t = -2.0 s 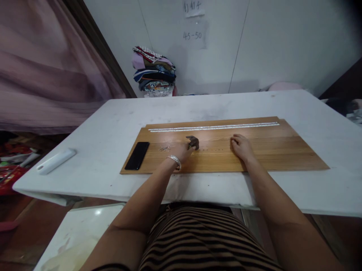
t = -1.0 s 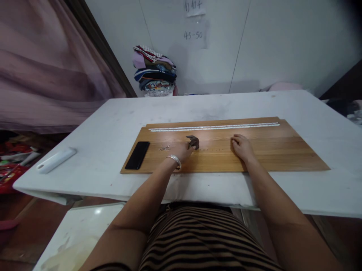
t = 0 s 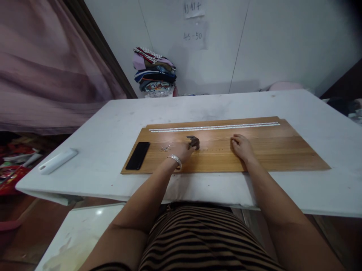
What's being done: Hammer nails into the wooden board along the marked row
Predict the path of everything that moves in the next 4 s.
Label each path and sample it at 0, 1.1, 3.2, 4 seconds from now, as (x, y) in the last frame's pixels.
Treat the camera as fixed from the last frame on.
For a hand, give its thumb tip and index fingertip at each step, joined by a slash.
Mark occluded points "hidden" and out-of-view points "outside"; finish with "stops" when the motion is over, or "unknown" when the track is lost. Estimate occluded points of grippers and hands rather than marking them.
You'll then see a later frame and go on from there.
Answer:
claw hammer: (194, 142) (194, 141) (195, 141) (192, 119)
left hand: (195, 147)/(193, 151) (195, 146)/(193, 151) (195, 147)/(196, 150) (200, 121)/(198, 129)
right hand: (232, 141)/(228, 139) (232, 141)/(228, 140) (233, 141)/(229, 140) (223, 138)/(220, 134)

